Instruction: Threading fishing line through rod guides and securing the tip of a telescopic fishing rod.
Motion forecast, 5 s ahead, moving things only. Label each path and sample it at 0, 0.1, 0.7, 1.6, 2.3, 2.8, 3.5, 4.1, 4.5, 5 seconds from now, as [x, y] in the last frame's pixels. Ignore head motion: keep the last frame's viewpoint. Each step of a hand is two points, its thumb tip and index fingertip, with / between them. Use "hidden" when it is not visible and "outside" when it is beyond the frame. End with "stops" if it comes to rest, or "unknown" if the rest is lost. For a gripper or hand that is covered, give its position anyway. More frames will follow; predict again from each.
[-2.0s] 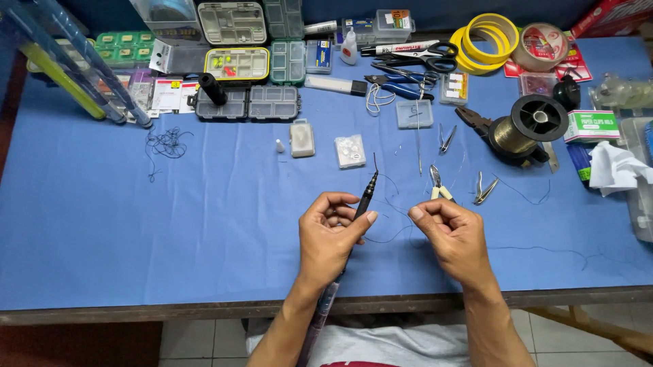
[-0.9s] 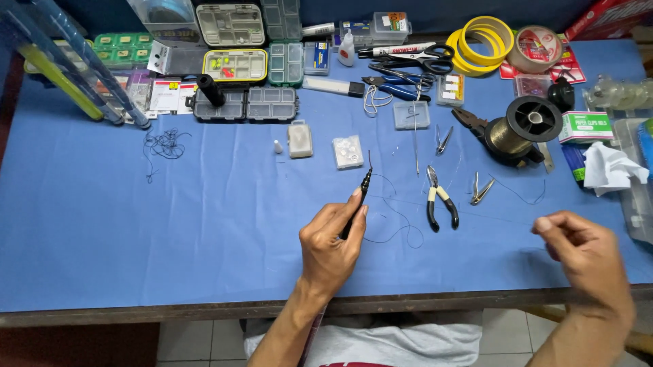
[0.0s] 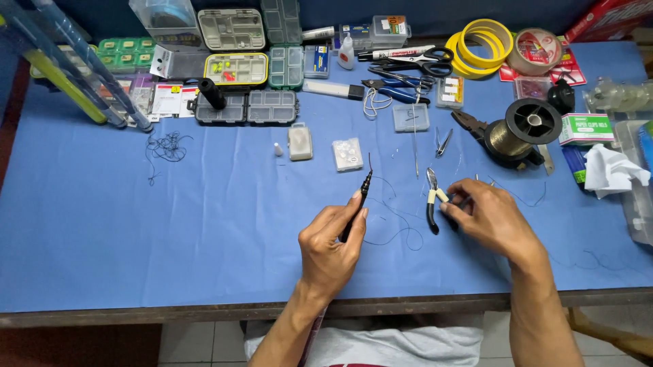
black telescopic fishing rod: [343, 243] [343, 242] [344, 242] [382, 266] [360, 251] stops
cutting pliers with cream and black handles: [438, 196] [438, 195] [483, 148] [332, 202] [309, 209] stops
left hand: [362, 210]/[359, 193] [363, 211]/[360, 192] [364, 211]/[360, 194] [409, 236]/[410, 218] [382, 223]/[380, 203] stops
right hand: [445, 208]/[449, 196] [444, 209]/[446, 195] [487, 161]/[493, 154] [340, 208]/[333, 205] [412, 165]/[410, 169] [434, 140]/[436, 134] [425, 212]/[423, 205] [442, 185]/[434, 183] [426, 214]/[426, 210] [445, 195]/[443, 193]

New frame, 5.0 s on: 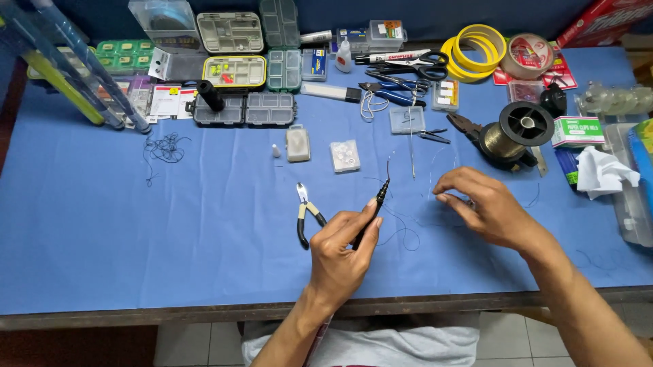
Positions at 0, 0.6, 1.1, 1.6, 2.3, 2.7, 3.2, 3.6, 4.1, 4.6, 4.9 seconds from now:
short clear piece of fishing line: [430, 191] [430, 188] [431, 186] [433, 185] [436, 183] [438, 170] [437, 174] [437, 177] [437, 181] [404, 201] [402, 203]
right hand: [440, 196]/[438, 194] [426, 202]/[432, 199] [437, 196]/[439, 173] [426, 195]/[433, 176] [442, 191]/[439, 176] [443, 178]/[439, 163] [447, 175]/[440, 166] [443, 169]/[454, 161] [438, 181]/[444, 178] [427, 208]/[431, 211] [419, 210]/[420, 209]

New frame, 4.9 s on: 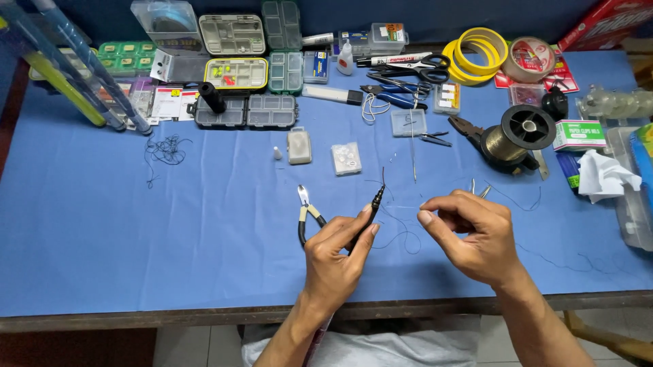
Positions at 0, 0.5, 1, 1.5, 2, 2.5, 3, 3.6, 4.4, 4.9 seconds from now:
black telescopic fishing rod: [349, 253] [348, 252] [353, 257] [355, 256] [361, 259] [361, 262] [366, 264] [363, 263] [360, 259] [354, 257]
long thin dark thread: [531, 251] [531, 251] [531, 251] [531, 251] [531, 251] [531, 251] [531, 251] [531, 251] [531, 251] [394, 220]
short clear piece of fishing line: [405, 208] [393, 253] [403, 191] [387, 226] [391, 233] [394, 199] [388, 204] [387, 201] hidden hidden
left hand: [374, 227]/[370, 206] [372, 226]/[368, 206] [377, 233]/[372, 209] [382, 234]/[374, 209] [390, 241]/[380, 212] [381, 233]/[383, 211] [385, 234]/[389, 215] [383, 233]/[386, 214] [379, 232]/[380, 211] [374, 230]/[375, 209]
right hand: [422, 214]/[422, 213] [397, 257]/[398, 257] [408, 196]/[408, 200] [387, 225]/[388, 233] [397, 235]/[390, 237] [399, 202]/[403, 199] [387, 199]/[394, 200] [389, 192]/[391, 194] [408, 205]/[412, 212] [404, 223]/[392, 224]

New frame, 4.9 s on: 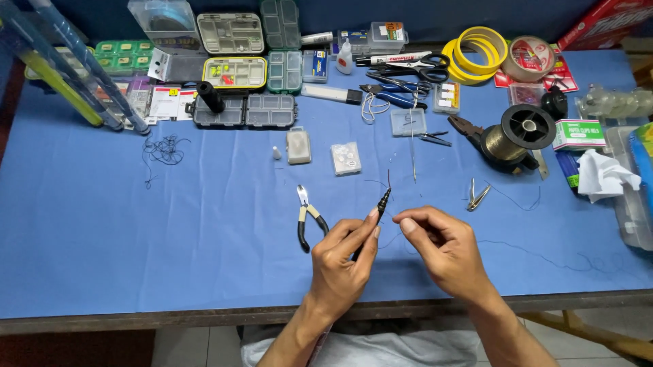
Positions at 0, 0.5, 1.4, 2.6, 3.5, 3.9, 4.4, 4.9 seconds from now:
long thin dark thread: [396, 220] [413, 226] [416, 230] [425, 233] [430, 238] [429, 233] stops
left hand: [374, 230]/[376, 209] [373, 232]/[374, 211] [380, 237]/[365, 223] [378, 239]/[372, 233] [375, 238]/[358, 226] [367, 232]/[371, 236] stops
right hand: [405, 223]/[393, 224] [413, 228]/[408, 231] [418, 231]/[414, 233] [426, 235]/[422, 239] [432, 239]/[428, 242] [431, 235]/[426, 238] stops

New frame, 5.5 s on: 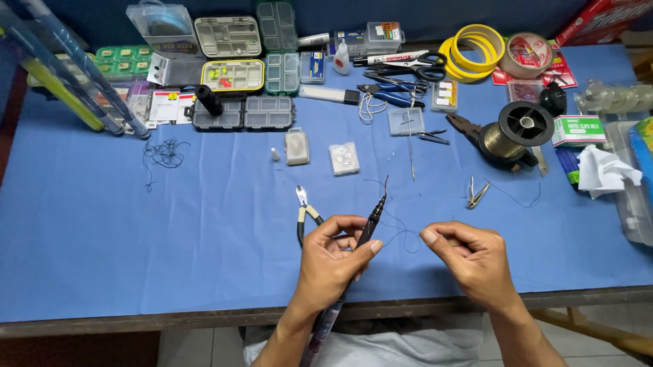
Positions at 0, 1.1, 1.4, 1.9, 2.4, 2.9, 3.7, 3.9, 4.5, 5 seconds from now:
long thin dark thread: [421, 233] [423, 233] [423, 233] [419, 233] [417, 234] [414, 220] [410, 223] [409, 214] [394, 160] [402, 167]
left hand: [379, 243]/[368, 226] [372, 237]/[369, 213] [374, 238]/[368, 219] [380, 243]/[375, 232] [379, 242]/[377, 236] [372, 221]/[383, 227] [373, 208]/[382, 233] [373, 209]/[382, 234] [373, 208]/[382, 231] [370, 206]/[379, 229]
right hand: [426, 236]/[422, 240] [427, 235]/[423, 239] [427, 235]/[423, 239] [424, 235]/[420, 239] [420, 235]/[417, 238] [419, 222]/[413, 226] [414, 225]/[409, 227] [415, 209]/[410, 192] [394, 159]/[395, 169] [403, 169]/[403, 176]

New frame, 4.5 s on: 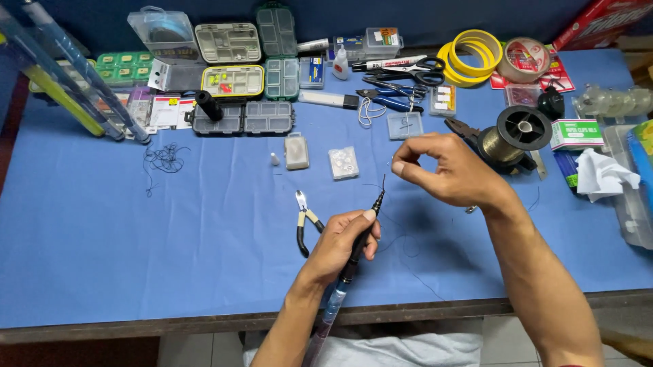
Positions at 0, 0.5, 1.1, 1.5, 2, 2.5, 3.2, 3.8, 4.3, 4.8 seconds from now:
black telescopic fishing rod: [354, 259] [350, 259] [339, 259] [340, 260] [338, 260] [338, 264] [339, 265] [341, 262] [355, 262] [352, 263]
long thin dark thread: [394, 165] [402, 173] [429, 225] [506, 114] [585, 79] [413, 273] stops
left hand: [374, 212]/[382, 236] [371, 211]/[379, 233] [356, 209]/[367, 231] [357, 210]/[364, 236] [355, 209]/[362, 237] [354, 214]/[362, 243] [356, 215]/[364, 244] [360, 210]/[367, 239] [377, 211]/[383, 239] [372, 213]/[380, 238]
right hand: [394, 165]/[395, 175] [403, 174]/[403, 181] [433, 229]/[427, 224] [507, 108]/[511, 108] [602, 60]/[591, 69] [492, 199]/[493, 169] [453, 237]/[454, 243] [311, 318]/[323, 340] [320, 324]/[330, 351] [406, 214]/[400, 206]

